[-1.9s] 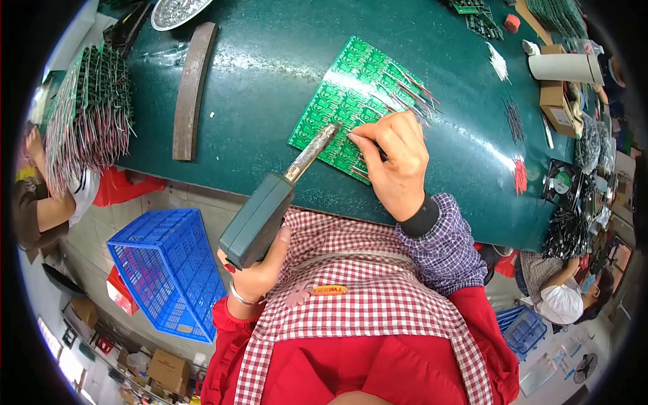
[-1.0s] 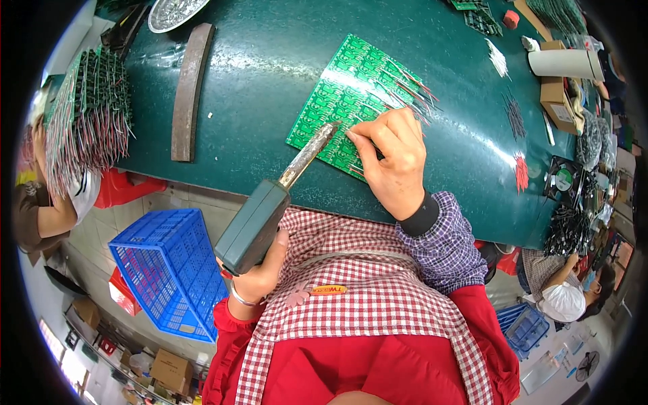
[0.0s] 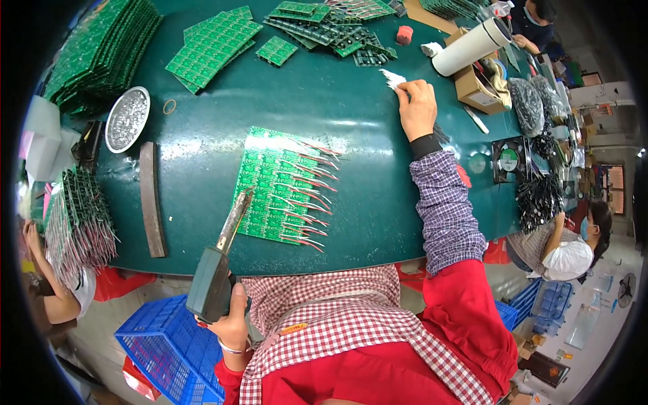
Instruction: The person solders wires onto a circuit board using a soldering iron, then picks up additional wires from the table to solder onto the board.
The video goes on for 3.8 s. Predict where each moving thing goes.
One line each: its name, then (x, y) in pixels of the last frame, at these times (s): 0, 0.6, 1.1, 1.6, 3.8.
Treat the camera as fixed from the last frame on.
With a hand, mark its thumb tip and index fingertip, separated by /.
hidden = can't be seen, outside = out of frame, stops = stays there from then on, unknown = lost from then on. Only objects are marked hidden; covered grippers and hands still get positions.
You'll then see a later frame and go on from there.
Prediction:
dark green soldering gun: (215, 269) (244, 269) (225, 288) (234, 295) (235, 299)
small bunch of white wires: (395, 85) (410, 94) (282, 212) (279, 222) (280, 222)
left hand: (235, 287)/(221, 272) (267, 290)/(256, 286) (248, 306)/(231, 289) (256, 309)/(247, 301) (259, 312)/(247, 303)
right hand: (400, 90)/(402, 88) (411, 101)/(411, 101) (299, 216)/(294, 213) (296, 227)/(290, 224) (296, 226)/(289, 223)

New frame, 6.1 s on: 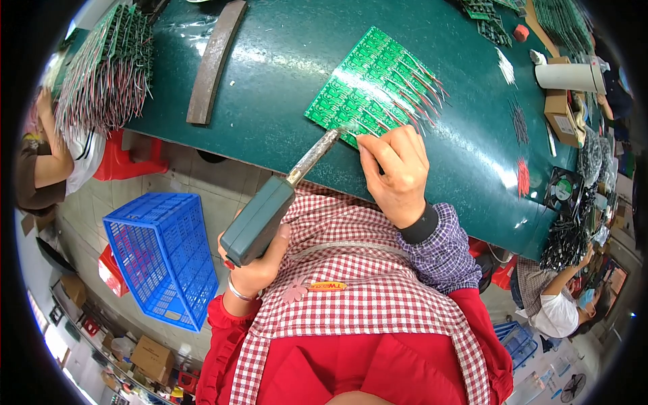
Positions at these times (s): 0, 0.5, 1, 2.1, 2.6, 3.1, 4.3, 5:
dark green soldering gun: (268, 206) (272, 204) (261, 207) (258, 185) (262, 156) (287, 132) stops
small bunch of white wires: hidden (353, 136) (354, 135) (379, 149) (497, 78) stops
left hand: (283, 231)/(276, 217) (286, 229)/(280, 217) (280, 231)/(271, 216) (277, 211)/(267, 191) (287, 189)/(274, 162) (310, 165)/(300, 147) (305, 175)/(294, 145) (303, 167)/(291, 140)

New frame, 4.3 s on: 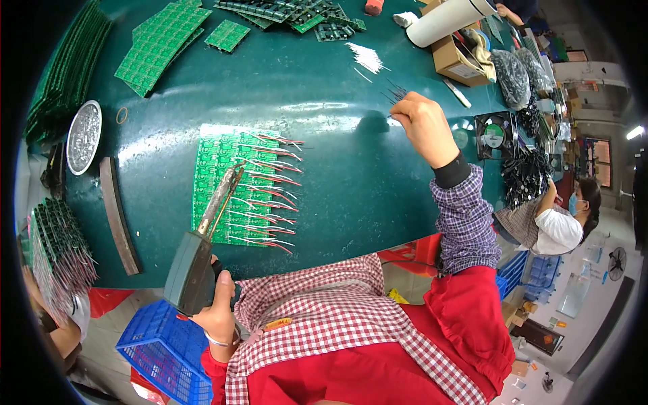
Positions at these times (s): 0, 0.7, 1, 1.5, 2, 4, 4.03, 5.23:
dark green soldering gun: (193, 256) (193, 254) (193, 252) (187, 240) (196, 231) (203, 229) (202, 229) (143, 240)
small bunch of black wires: (392, 114) (397, 118) (393, 117) (262, 127) (248, 136) stops
left hand: (225, 275)/(205, 257) (219, 271)/(200, 255) (216, 271)/(194, 255) (211, 263)/(186, 239) (217, 256)/(196, 231) (220, 251)/(207, 234) (220, 250)/(207, 234) (174, 251)/(149, 237)
right hand: (397, 117)/(397, 113) (411, 113)/(409, 114) (408, 117)/(403, 117) (278, 129)/(270, 124) (266, 142)/(255, 133) stops

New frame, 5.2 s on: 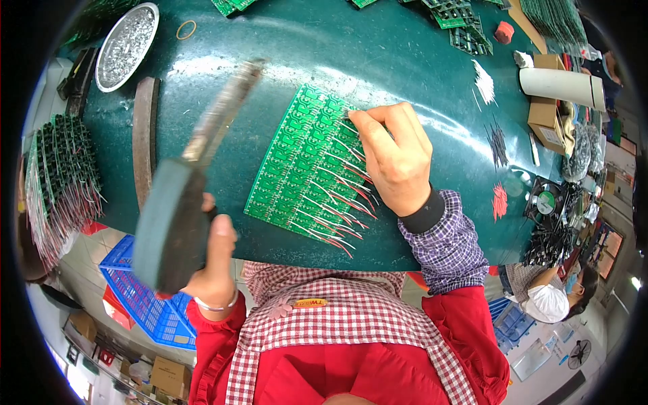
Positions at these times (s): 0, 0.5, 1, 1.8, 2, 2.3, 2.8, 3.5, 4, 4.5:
dark green soldering gun: (179, 199) (138, 193) (240, 214) (252, 209) (252, 210) (243, 213) (250, 210) (248, 208) (133, 226) (131, 204)
small bunch of black wires: (349, 112) (350, 113) (341, 125) stops
left hand: (218, 221)/(188, 197) (185, 212)/(145, 184) (258, 244)/(244, 216) (270, 239)/(259, 223) (264, 238)/(256, 220) (259, 241)/(250, 221) (268, 237)/(260, 229) (262, 238)/(254, 218) (172, 229)/(137, 209) (175, 222)/(139, 196)
right hand: (365, 131)/(360, 116) (365, 132)/(361, 117) (360, 143)/(355, 130) stops

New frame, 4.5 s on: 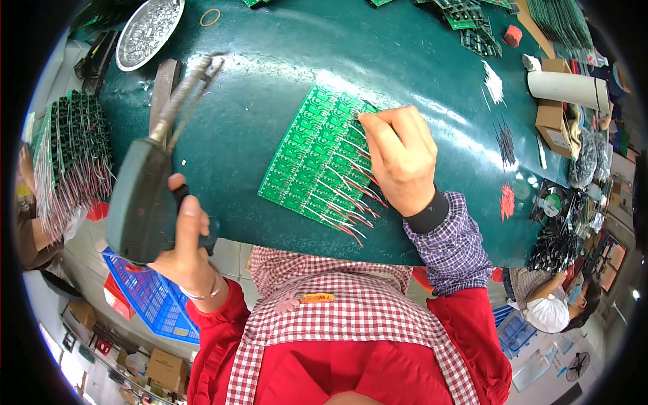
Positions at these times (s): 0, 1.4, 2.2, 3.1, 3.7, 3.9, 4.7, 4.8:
dark green soldering gun: (145, 178) (260, 205) (256, 208) (248, 214) (255, 216) (258, 215) (252, 218) (251, 219)
small bunch of black wires: (358, 115) (349, 128) hidden (352, 132) (343, 139) stops
left hand: (189, 199)/(154, 172) (276, 234)/(266, 222) (269, 237)/(262, 220) (269, 239)/(261, 230) (275, 245)/(268, 237) (271, 245)/(264, 230) (269, 246)/(261, 235) (271, 245)/(263, 238)
right hand: (372, 132)/(369, 119) (367, 143)/(360, 132) unknown

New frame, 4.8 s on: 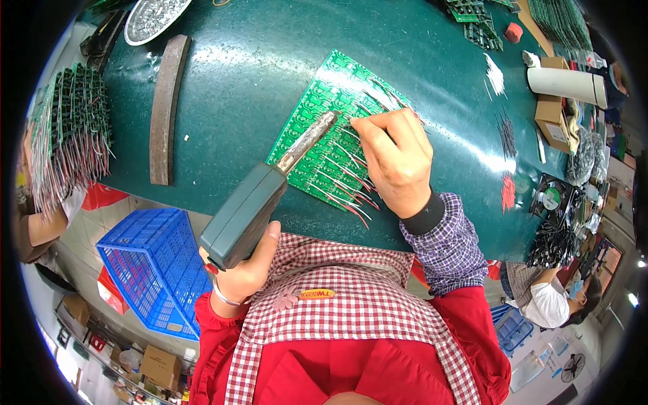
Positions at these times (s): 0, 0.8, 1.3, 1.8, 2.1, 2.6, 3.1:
dark green soldering gun: (255, 198) (252, 206) (255, 207) (254, 207) (245, 209) (247, 210) (245, 215)
small bunch of black wires: (349, 119) (346, 131) (345, 130) (344, 130) (345, 130) (346, 130) (342, 145)
left hand: (275, 226)/(267, 218) (271, 234)/(262, 223) (274, 238)/(267, 229) (273, 239)/(262, 225) (262, 238)/(253, 220) (268, 238)/(260, 227) (265, 242)/(258, 231)
right hand: (367, 136)/(362, 124) (360, 145)/(356, 137) stops

